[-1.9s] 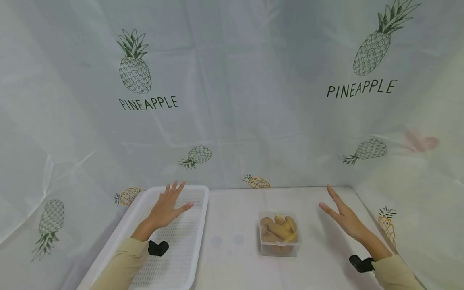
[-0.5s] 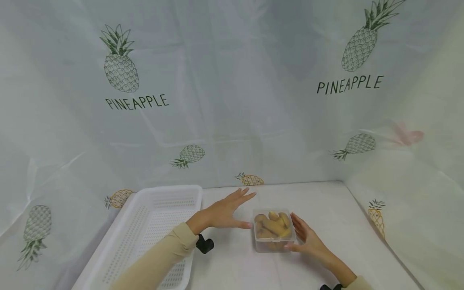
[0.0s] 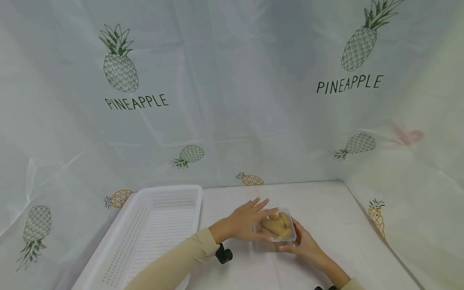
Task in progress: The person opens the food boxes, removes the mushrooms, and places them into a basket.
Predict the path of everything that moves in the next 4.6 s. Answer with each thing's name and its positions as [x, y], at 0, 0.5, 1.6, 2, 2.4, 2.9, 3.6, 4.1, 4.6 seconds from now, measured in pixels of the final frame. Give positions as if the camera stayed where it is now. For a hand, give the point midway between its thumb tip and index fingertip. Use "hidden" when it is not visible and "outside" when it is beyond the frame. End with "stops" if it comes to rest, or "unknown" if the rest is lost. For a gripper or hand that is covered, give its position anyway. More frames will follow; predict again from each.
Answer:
clear hinged food box lid: [275, 225] [276, 224] [275, 224] [275, 225] [275, 225] [275, 222] [271, 203] [268, 195] [267, 193]
left hand: [277, 228] [283, 235] [283, 237] [284, 237] [284, 237] [283, 234] [274, 203] [264, 188] [259, 185]

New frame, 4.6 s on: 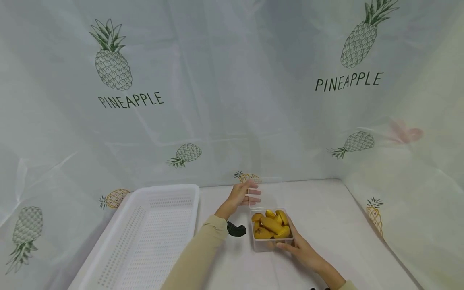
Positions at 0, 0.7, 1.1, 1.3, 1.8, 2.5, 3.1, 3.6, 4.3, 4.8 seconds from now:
yellow-brown mushroom: [274, 226] [274, 226] [274, 226] [274, 226] [274, 226] [274, 226] [274, 226] [275, 226] [276, 225] [280, 216]
left hand: [257, 184] [252, 194] [253, 198] [253, 198] [247, 187] [264, 195] [276, 221] [279, 230] [280, 229] [283, 218]

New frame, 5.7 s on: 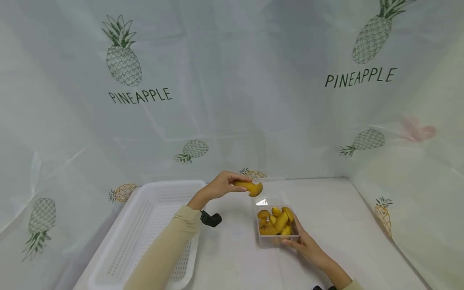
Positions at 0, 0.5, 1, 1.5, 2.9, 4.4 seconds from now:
yellow-brown mushroom: [249, 187] [211, 184] [191, 188] [184, 196] [174, 215] [174, 215]
left hand: [250, 188] [210, 184] [189, 189] [181, 199] [183, 200] [259, 198]

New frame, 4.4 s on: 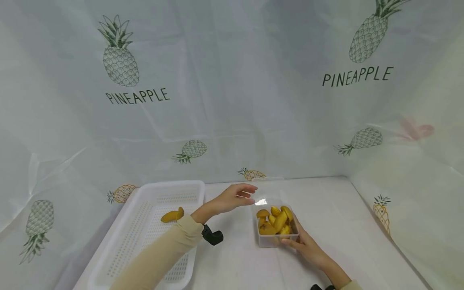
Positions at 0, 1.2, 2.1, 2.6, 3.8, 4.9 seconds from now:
yellow-brown mushroom: [281, 220] [283, 218] [283, 217] [283, 214] [272, 199] [224, 188]
left hand: [257, 197] [292, 215] [292, 217] [291, 215] [278, 193] [227, 181]

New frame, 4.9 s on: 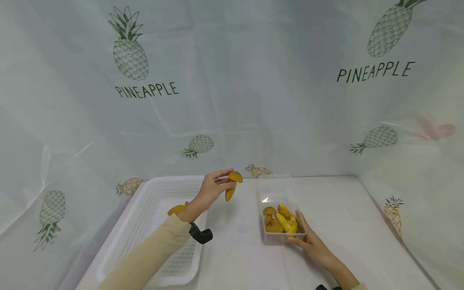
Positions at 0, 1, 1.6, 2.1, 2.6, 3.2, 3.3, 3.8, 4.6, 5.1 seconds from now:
yellow-brown mushroom: [232, 184] [190, 199] [188, 212] [186, 220] [184, 224] stops
left hand: [235, 178] [193, 192] [191, 208] [190, 216] [188, 222] [184, 226] [184, 225] [200, 211] [246, 205] [269, 216]

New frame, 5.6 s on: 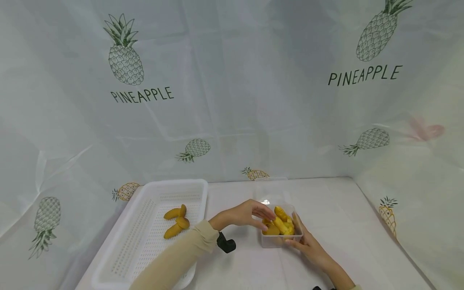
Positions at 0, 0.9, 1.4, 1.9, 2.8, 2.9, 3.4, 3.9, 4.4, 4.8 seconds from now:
yellow-brown mushroom: [272, 230] [272, 231] [273, 230] [273, 230] [274, 228] [274, 227] [274, 219] [267, 212] [254, 205] [230, 195]
left hand: [274, 227] [275, 235] [276, 236] [276, 236] [277, 232] [276, 230] [271, 219] [261, 211] [248, 205] [224, 195]

